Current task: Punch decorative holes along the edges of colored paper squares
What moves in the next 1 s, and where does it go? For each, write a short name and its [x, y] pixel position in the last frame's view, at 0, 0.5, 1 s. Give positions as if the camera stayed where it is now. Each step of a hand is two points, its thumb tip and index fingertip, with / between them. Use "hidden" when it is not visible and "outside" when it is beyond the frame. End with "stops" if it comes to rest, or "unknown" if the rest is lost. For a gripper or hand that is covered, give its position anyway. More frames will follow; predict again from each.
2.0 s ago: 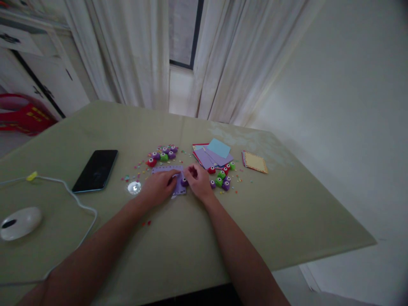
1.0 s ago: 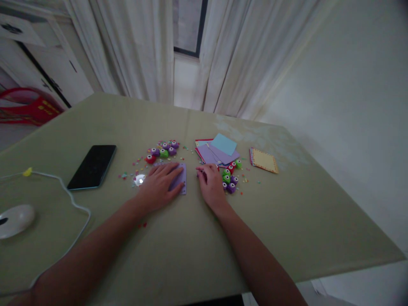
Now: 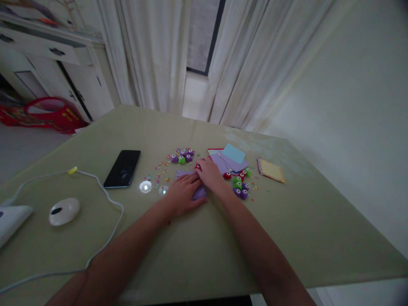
red craft punch: [198, 167] [206, 182] [205, 181]
left hand: [204, 199]/[204, 181] [201, 192]/[199, 174] [201, 191]/[199, 173]
right hand: [196, 169]/[194, 169] [206, 183]/[203, 180] [206, 184]/[204, 179]

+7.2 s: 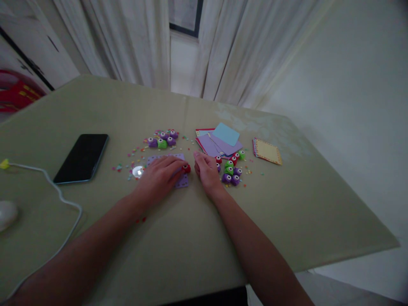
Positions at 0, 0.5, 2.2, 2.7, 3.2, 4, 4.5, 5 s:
left hand: [183, 170]/[188, 166] [184, 171]/[189, 169] [186, 174]/[189, 168] [184, 173]/[189, 170] [181, 170]/[188, 170] [178, 171]/[183, 174] [175, 171]/[180, 175] [175, 171]/[181, 174]
right hand: [195, 151]/[200, 166] [194, 150]/[200, 166] [195, 151]/[198, 164] [199, 147]/[204, 165] [191, 139]/[197, 160] [176, 130]/[181, 152] stops

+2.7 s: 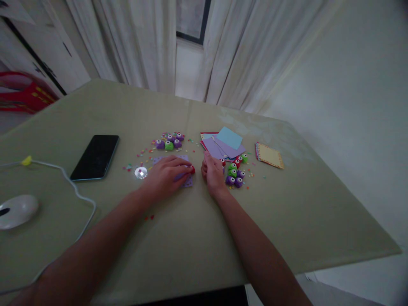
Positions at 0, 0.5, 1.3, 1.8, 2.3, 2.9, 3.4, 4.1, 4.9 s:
purple paper square with punched edges: [174, 171] [174, 171] [171, 169] [170, 168] [171, 169] [172, 170] [173, 173] [171, 170] [179, 188]
red craft punch: [191, 170] [190, 170] hidden hidden hidden [188, 170] [188, 172] [188, 172] [196, 192]
left hand: [190, 174]/[194, 171] [187, 171]/[194, 171] [184, 172]/[188, 175] [181, 172]/[186, 176] [181, 172]/[186, 175] [185, 168]/[189, 169] [183, 163]/[185, 160] [178, 162]/[181, 161] [186, 182]/[192, 177]
right hand: [205, 149]/[209, 167] [198, 142]/[203, 162] [184, 133]/[188, 154] [184, 136]/[187, 155] [182, 135]/[185, 154] [212, 176]/[214, 191] [217, 174]/[217, 188] [197, 177]/[196, 167] [196, 194]/[195, 187]

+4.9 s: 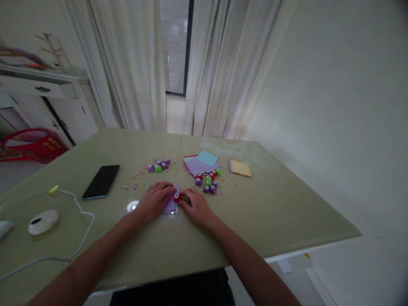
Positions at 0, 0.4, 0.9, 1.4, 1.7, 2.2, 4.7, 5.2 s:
left hand: [171, 193]/[176, 190] [173, 192]/[177, 189] [174, 194]/[178, 191] [174, 195]/[179, 190] [173, 198]/[179, 191] [175, 206]/[178, 194] unknown

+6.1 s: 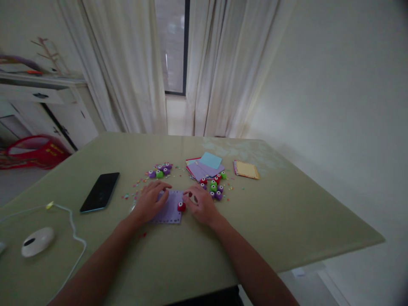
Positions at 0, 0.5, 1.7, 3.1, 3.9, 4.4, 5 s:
purple paper square with punched edges: [169, 207] [171, 203] [168, 199] stops
red craft punch: [181, 207] [197, 197] hidden hidden hidden hidden hidden
purple craft punch: [166, 172] [166, 172] [192, 195] [185, 197] stops
left hand: [166, 192]/[170, 190] [174, 201]/[178, 193] [179, 208]/[178, 189] stops
right hand: [182, 199]/[181, 197] [197, 196]/[196, 195] [192, 195]/[187, 190] [185, 199]/[183, 193] stops

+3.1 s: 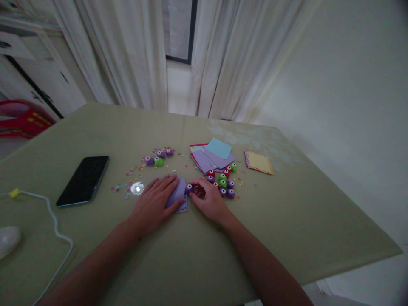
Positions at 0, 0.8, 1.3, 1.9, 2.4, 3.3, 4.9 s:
left hand: [182, 199]/[180, 179] [182, 201]/[182, 180] [182, 199]/[182, 180] [182, 201]/[181, 181] [181, 201]/[181, 180] [182, 202]/[181, 181] [194, 169]/[191, 161]
right hand: [190, 194]/[187, 186] [189, 194]/[186, 186] [189, 193]/[186, 186] [189, 194]/[186, 187] [189, 193]/[186, 187] [189, 194]/[186, 187] [179, 151]/[184, 170]

